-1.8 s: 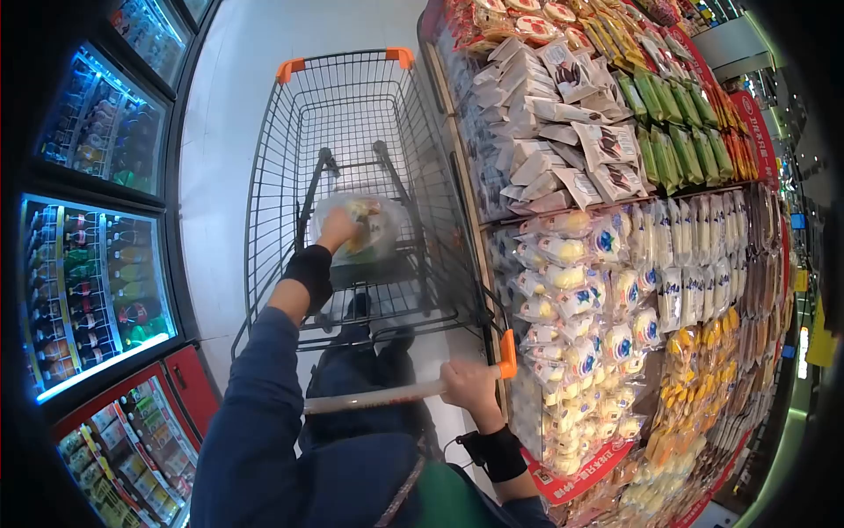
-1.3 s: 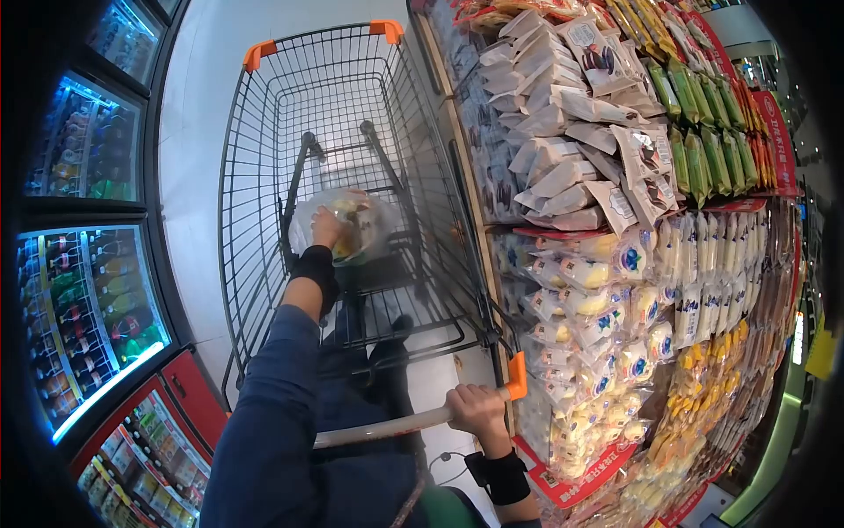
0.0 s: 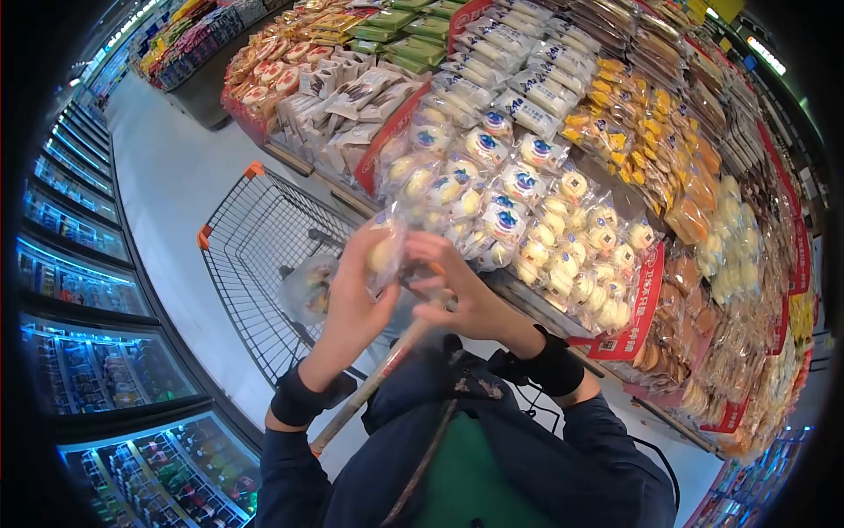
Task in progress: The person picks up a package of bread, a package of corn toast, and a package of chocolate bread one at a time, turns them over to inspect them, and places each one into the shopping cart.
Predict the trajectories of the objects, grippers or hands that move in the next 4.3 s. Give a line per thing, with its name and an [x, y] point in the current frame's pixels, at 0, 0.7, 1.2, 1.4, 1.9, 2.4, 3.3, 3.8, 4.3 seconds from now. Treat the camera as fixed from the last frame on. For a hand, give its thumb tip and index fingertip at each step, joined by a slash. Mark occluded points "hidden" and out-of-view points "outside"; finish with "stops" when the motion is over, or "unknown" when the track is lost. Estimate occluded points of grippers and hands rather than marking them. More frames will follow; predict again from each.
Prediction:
white bun packet with blueberry label: [384, 251] [480, 273] [458, 272] [455, 270] [486, 159] [463, 159] stops
left hand: [392, 275]/[383, 228] [448, 296]/[441, 245] [442, 291]/[433, 249] [430, 298]/[425, 257] [408, 301]/[402, 264] [392, 304]/[384, 270] [385, 310]/[378, 277] [386, 310]/[379, 278] [368, 310]/[358, 278]
right hand: [417, 314]/[409, 246] [510, 271]/[487, 238] [475, 278]/[470, 255] [474, 267]/[475, 245] [492, 164]/[504, 155] [474, 157]/[473, 157] [473, 156]/[484, 147] [469, 165]/[464, 151] [437, 194]/[427, 176]

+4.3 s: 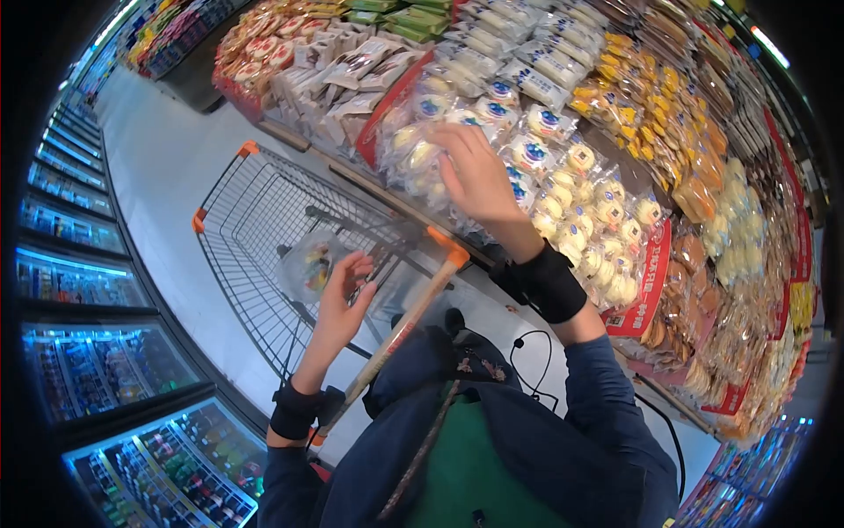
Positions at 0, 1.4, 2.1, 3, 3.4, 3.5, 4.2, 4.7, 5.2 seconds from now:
round yellow cake in clear and light blue wrapper: hidden hidden hidden [312, 262] [313, 259] [316, 247] [503, 255] [534, 262] [565, 271]
left hand: [374, 286]/[363, 253] [312, 270]/[305, 268] [314, 251]/[314, 245] [310, 263]/[309, 264] [303, 268]/[302, 271] [299, 257]/[297, 260] [453, 276]/[450, 269] [493, 288]/[489, 285] [530, 306]/[524, 270]
right hand: [447, 162]/[436, 143] [395, 269]/[384, 256] [394, 267]/[384, 256] [398, 272]/[392, 261] [445, 259]/[438, 250] [484, 247]/[478, 237] [566, 250]/[549, 227] [578, 272]/[557, 247] [576, 283]/[558, 247]

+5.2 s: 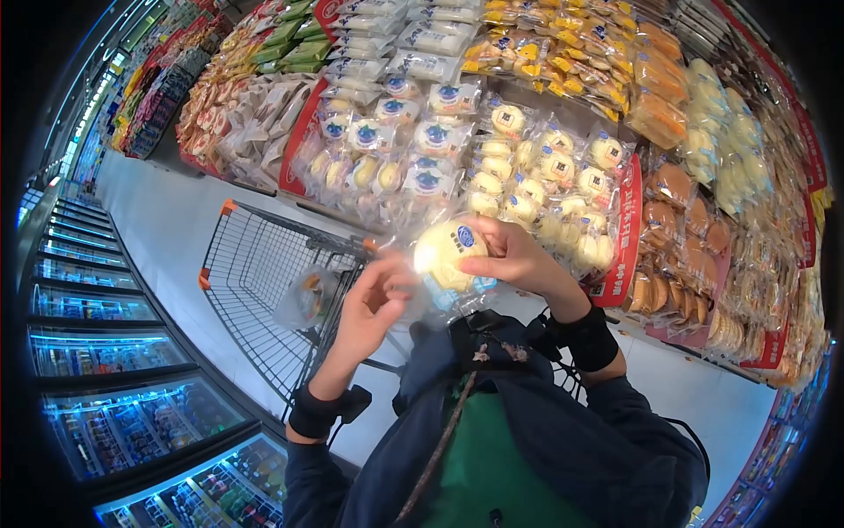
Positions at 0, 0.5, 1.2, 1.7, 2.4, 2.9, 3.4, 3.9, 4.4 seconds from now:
round yellow cake in clear and light blue wrapper: [451, 256] [418, 253] [427, 257] [436, 276] [427, 369] [518, 383] [663, 385] [681, 360] [696, 293]
left hand: [407, 304]/[406, 266] [403, 269]/[395, 238] [411, 275]/[399, 247] [414, 303]/[408, 266] [396, 384]/[403, 367] [497, 397]/[506, 377] [656, 395]/[659, 383] [683, 369]/[682, 361] [708, 288]/[706, 258]
right hand: [462, 267]/[444, 231] [471, 248]/[458, 219] [469, 265]/[448, 249] [471, 294]/[460, 281] [439, 396]/[442, 373] [542, 418]/[538, 386] [692, 404]/[682, 388] [713, 367]/[695, 360] [730, 297]/[712, 278]

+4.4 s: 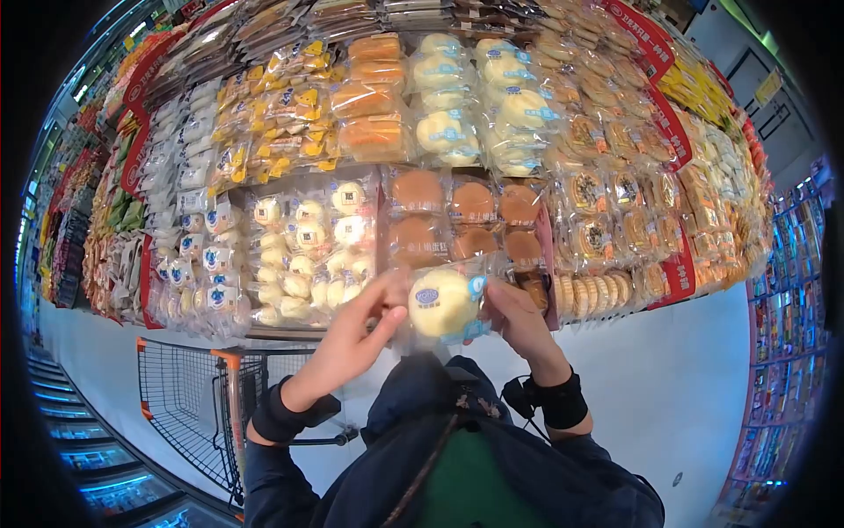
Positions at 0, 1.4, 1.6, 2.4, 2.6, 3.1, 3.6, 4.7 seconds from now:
round yellow cake in clear and light blue wrapper: [443, 304] [445, 129] [444, 133] stops
left hand: [402, 310]/[403, 273] [440, 142]/[461, 99] [449, 129]/[470, 91] [465, 132]/[467, 98] [466, 132]/[468, 98] [463, 137]/[461, 92] [387, 173]/[379, 120] [504, 59]/[516, 21]
right hand: [490, 289]/[460, 278] [535, 251]/[505, 247] [530, 253]/[503, 247] [523, 255]/[498, 251] [524, 258]/[498, 255] [525, 265]/[501, 260] [528, 261]/[503, 257] [555, 268]/[530, 261]

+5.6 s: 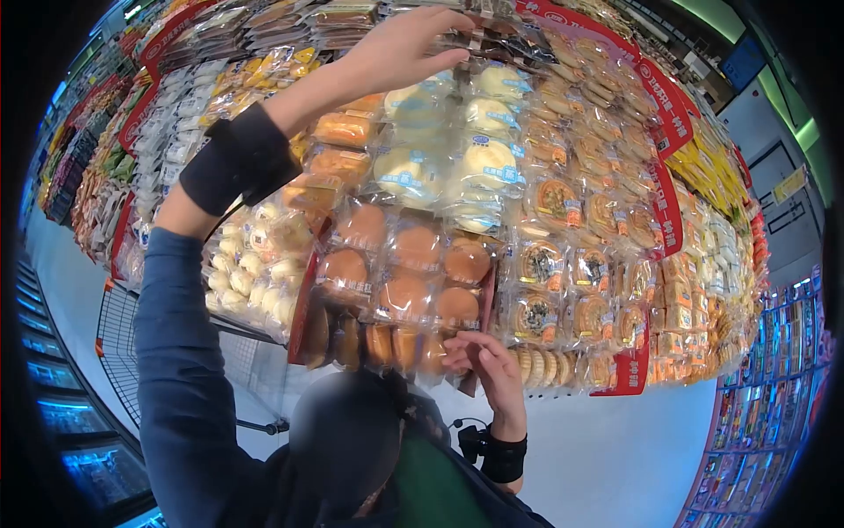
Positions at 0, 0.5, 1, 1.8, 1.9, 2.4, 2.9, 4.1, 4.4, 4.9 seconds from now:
oblong orange bread in clear wrapper: [314, 195] [314, 195] [312, 196] [306, 112] [322, 78] [362, 62] stops
oblong orange bread in clear wrapper: [286, 238] [286, 238] [286, 238] [286, 238] [286, 238] [286, 238] [286, 238] [289, 237] [292, 231] [397, 316]
left hand: [462, 59]/[466, 27] [298, 184]/[298, 149] [309, 216]/[319, 176] [310, 118]/[309, 72] [323, 82]/[328, 43] [360, 65]/[377, 36] [353, 77]/[370, 35] [276, 255]/[280, 219] [287, 246]/[283, 210] [375, 340]/[398, 283]
right hand: [482, 350]/[461, 333] [457, 343]/[433, 333] unknown

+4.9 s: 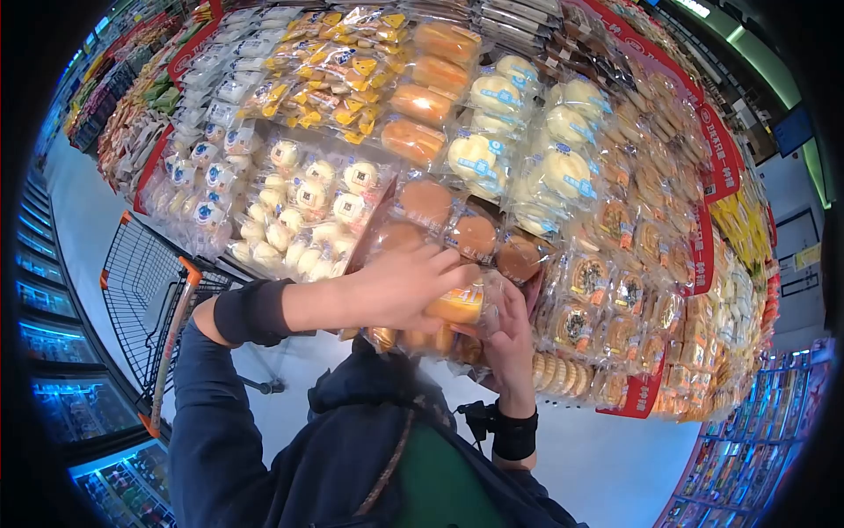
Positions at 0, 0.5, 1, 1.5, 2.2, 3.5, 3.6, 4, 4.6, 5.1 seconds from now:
oblong orange bread in clear wrapper: [462, 302] [470, 316] [464, 326] [428, 297] [343, 267] [412, 120] [414, 120] [413, 120] [410, 118] [408, 116]
left hand: [434, 323]/[473, 269] [460, 326]/[487, 261] [441, 315]/[449, 287] [385, 282]/[393, 254] [291, 253]/[308, 217] [250, 259]/[275, 210] [248, 258]/[272, 210] [252, 256]/[276, 209] stops
right hand: [486, 326]/[498, 273] [501, 329]/[507, 301] [505, 338]/[509, 307] [453, 309]/[466, 274] [340, 269]/[359, 237] [392, 132]/[399, 92] [400, 134]/[400, 95] [404, 129]/[380, 95] [399, 134]/[384, 89] [399, 136]/[391, 88]

